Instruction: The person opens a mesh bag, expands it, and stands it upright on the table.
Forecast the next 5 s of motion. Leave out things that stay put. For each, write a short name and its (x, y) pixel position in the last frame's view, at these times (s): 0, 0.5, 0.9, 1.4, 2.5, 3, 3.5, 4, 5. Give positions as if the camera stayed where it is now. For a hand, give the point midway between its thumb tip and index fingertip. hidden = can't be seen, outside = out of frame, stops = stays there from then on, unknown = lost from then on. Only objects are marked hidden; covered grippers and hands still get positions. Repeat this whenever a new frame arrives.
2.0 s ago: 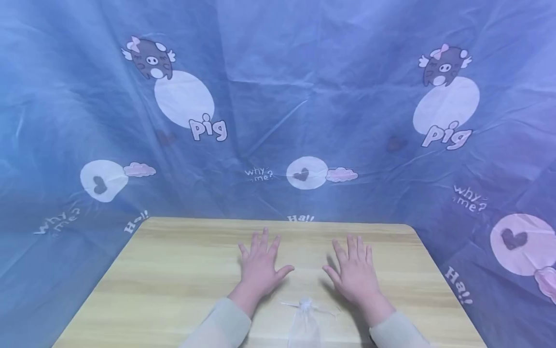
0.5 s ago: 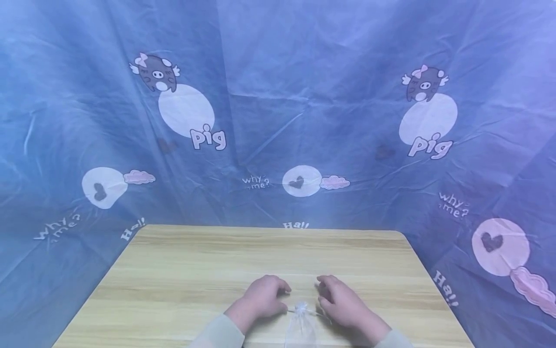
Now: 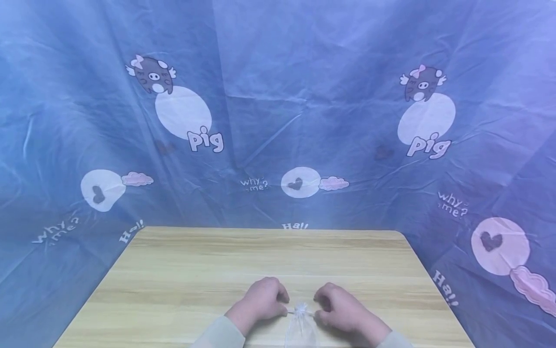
white mesh drawstring bag: (301, 332) (301, 332) (300, 331) (300, 328) (306, 317) (298, 314) (294, 309) (292, 305) (291, 302)
left hand: (293, 312) (292, 314) (291, 315) (287, 311) (301, 293) (298, 290) (297, 287) (301, 281) (299, 279)
right hand: (320, 312) (319, 321) (318, 323) (317, 317) (315, 292) (309, 293) (309, 293) (310, 288) (305, 281)

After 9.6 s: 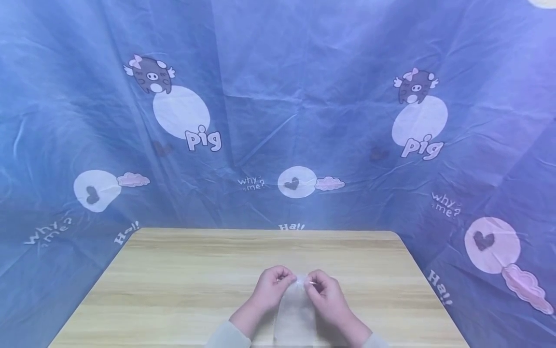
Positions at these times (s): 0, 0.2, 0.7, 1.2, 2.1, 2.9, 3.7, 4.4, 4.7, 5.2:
white mesh drawstring bag: (295, 312) (297, 310) (297, 305) (299, 307) (292, 301) (290, 305) (286, 307) (289, 317) (289, 316) (294, 316)
left hand: (300, 282) (301, 281) (298, 275) (301, 278) (297, 277) (300, 279) (295, 280) (305, 294) (306, 294) (304, 301)
right hand: (310, 286) (308, 282) (309, 283) (310, 282) (312, 281) (305, 288) (304, 298) (304, 302) stops

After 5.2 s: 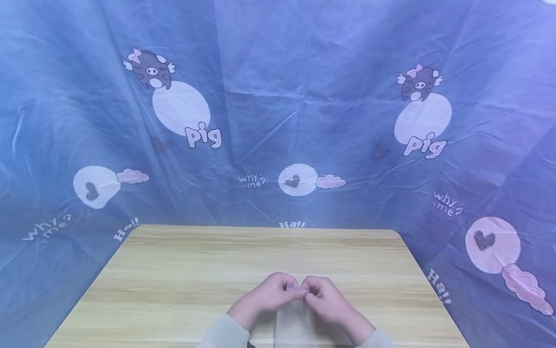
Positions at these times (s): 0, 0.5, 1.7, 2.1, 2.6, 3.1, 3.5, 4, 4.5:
white mesh drawstring bag: (294, 314) (294, 314) (289, 309) (293, 303) (294, 308) (304, 315) (302, 314) (303, 311) (298, 285)
left hand: (304, 300) (298, 294) (295, 285) (294, 274) (297, 280) (308, 290) (305, 291) (302, 287) (287, 269)
right hand: (306, 300) (309, 300) (310, 293) (312, 279) (312, 279) (309, 282) (310, 279) (313, 278) (314, 287)

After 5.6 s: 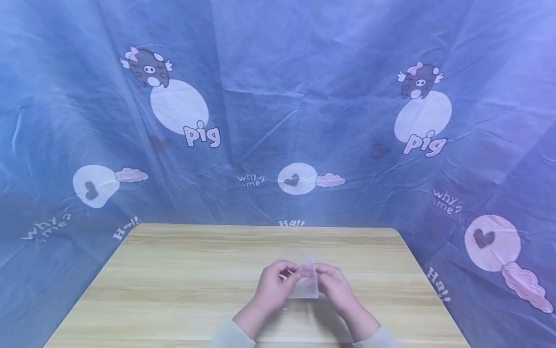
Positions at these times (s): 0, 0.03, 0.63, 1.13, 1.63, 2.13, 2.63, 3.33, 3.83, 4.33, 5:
white mesh drawstring bag: (301, 281) (301, 281) (302, 290) (303, 291) (301, 293) (299, 291) (295, 289) (298, 288) (301, 292) (302, 289) (300, 286)

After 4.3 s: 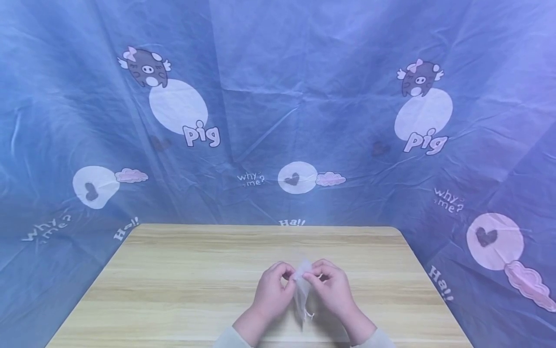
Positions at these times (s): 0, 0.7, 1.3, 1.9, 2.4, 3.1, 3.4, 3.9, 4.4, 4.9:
white mesh drawstring bag: (302, 289) (301, 285) (303, 281) (300, 276) (297, 277) (294, 274) (294, 267) (298, 266) (298, 273) (299, 271)

